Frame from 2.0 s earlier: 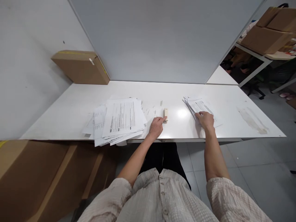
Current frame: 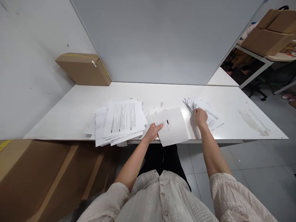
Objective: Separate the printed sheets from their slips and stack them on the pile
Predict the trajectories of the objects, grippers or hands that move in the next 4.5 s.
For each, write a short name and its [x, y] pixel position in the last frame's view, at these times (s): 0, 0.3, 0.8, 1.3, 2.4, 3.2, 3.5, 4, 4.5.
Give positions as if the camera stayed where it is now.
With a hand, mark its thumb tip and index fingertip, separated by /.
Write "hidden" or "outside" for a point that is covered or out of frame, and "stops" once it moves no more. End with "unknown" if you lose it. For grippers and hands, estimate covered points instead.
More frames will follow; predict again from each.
sheet with dense printed paragraphs: [207, 113] [200, 110] [206, 114] [170, 128] [171, 129] [171, 129] [171, 129] [175, 118] [175, 120]
left hand: [164, 124]/[166, 123] [164, 124]/[166, 123] [164, 123]/[166, 122] [161, 121]/[166, 122] [164, 126]/[167, 123] [164, 124]/[167, 123] [164, 124]/[167, 122] [167, 118]/[169, 113] [168, 118]/[170, 115]
right hand: [197, 110]/[195, 112] [202, 107]/[201, 108] [225, 103]/[222, 105] [180, 115]/[181, 118] [179, 118]/[182, 122] [180, 117]/[183, 123] [180, 117]/[182, 122] [189, 112]/[189, 114] [185, 120]/[184, 119]

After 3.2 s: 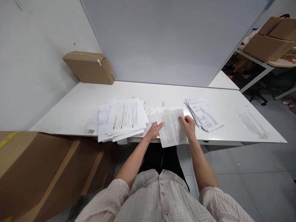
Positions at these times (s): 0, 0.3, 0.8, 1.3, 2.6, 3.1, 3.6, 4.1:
sheet with dense printed paragraphs: [172, 128] [172, 128] [177, 117] [176, 119] [178, 137] [187, 134] [126, 113] [118, 113]
left hand: [165, 123]/[168, 122] [165, 123]/[168, 121] [168, 116]/[171, 112] [169, 117]/[171, 115] [160, 123]/[168, 118] [161, 123]/[168, 118] [165, 126]/[168, 118] [161, 123]/[168, 118]
right hand: [181, 116]/[183, 122] [181, 117]/[183, 122] [189, 111]/[189, 114] [185, 119]/[185, 118] [185, 134]/[184, 135] [195, 130]/[195, 130] [134, 106]/[138, 110] [192, 110]/[196, 107]

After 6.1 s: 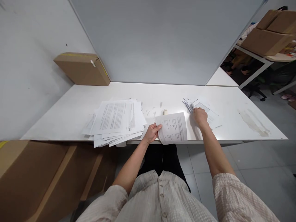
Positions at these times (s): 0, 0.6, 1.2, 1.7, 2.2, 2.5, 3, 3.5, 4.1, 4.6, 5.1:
printed form with tables: [173, 128] [172, 129] [159, 132] hidden hidden hidden hidden hidden hidden hidden hidden
printed sheet with three black marks: [206, 112] [202, 103] [178, 134] [174, 133] [171, 130] [179, 119] [174, 120] [182, 148] [177, 140] [184, 137] [125, 118]
right hand: [195, 111]/[194, 112] [208, 105]/[207, 105] [187, 118]/[187, 120] [184, 120]/[184, 121] [183, 122]/[184, 117] [191, 116]/[190, 116] [186, 120]/[186, 119] [190, 139]/[190, 140] [185, 134]/[186, 136] [193, 132]/[193, 133] [136, 108]/[138, 112]

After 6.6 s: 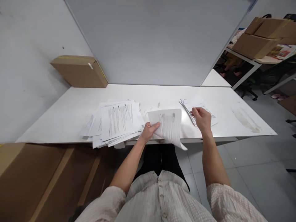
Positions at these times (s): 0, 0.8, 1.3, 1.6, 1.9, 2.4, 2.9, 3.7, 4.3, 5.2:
curled printed sheet: [167, 126] [165, 123] [165, 124] [166, 125] [154, 120] hidden hidden hidden hidden hidden
printed sheet with black edge marks: [206, 110] [203, 111] [199, 112] [201, 102] [173, 126] [167, 126] [171, 115] [171, 118] [170, 118] [183, 140]
left hand: [160, 124]/[162, 122] [156, 122]/[158, 119] [157, 123]/[159, 120] [157, 123]/[160, 121] [155, 120]/[160, 120] [160, 119]/[164, 119] [162, 116]/[164, 113] [162, 119]/[165, 114] [162, 118]/[165, 114] [156, 122]/[158, 117]
right hand: [193, 110]/[191, 111] [195, 113]/[194, 115] [193, 114]/[193, 116] [219, 105]/[216, 106] [185, 116]/[185, 118] [180, 118]/[180, 120] [183, 115]/[183, 115] [180, 118]/[179, 116] [180, 117]/[179, 117] [188, 137]/[187, 136]

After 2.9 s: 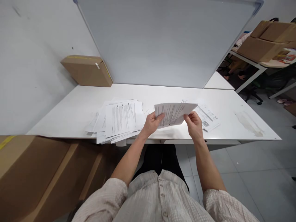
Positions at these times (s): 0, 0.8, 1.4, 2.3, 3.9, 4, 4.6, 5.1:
printed sheet with black edge marks: [173, 114] [173, 118] [172, 117] [183, 139] [122, 119] stops
printed sheet with QR code: [206, 117] [206, 117] [206, 117] [206, 117] [206, 117] [206, 117] [203, 112] [205, 114]
left hand: [164, 115]/[166, 113] [164, 118]/[167, 114] [164, 117]/[167, 114] [158, 121]/[160, 117] [163, 125]/[166, 119] [160, 124]/[166, 120] stops
right hand: [185, 115]/[185, 115] [182, 118]/[181, 116] [182, 117]/[181, 117] [189, 137]/[188, 136] [136, 111]/[140, 111] [154, 109]/[156, 110] [194, 114]/[195, 115] [192, 113]/[196, 113]

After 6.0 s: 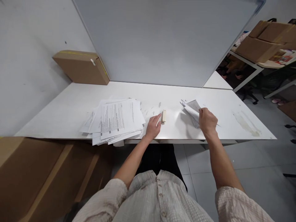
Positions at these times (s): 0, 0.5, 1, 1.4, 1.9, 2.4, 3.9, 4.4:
printed sheet with QR code: [195, 110] [172, 130] [167, 127] [167, 126] [164, 127] hidden hidden hidden
printed sheet with three black header blocks: hidden [204, 109] [202, 111] [202, 113] [196, 125] [166, 127] [170, 119] [185, 134]
left hand: [160, 122]/[161, 114] [163, 123]/[165, 121] [159, 123]/[161, 121] [158, 123]/[161, 121] [158, 122]/[160, 122] [157, 122]/[160, 122] [160, 119]/[161, 115] [156, 118]/[159, 115]
right hand: [200, 112]/[199, 113] [193, 111]/[193, 111] [195, 114]/[193, 115] [196, 115]/[193, 117] [206, 108]/[206, 113] [175, 116]/[176, 120] [180, 116]/[179, 117] [187, 127]/[186, 126]

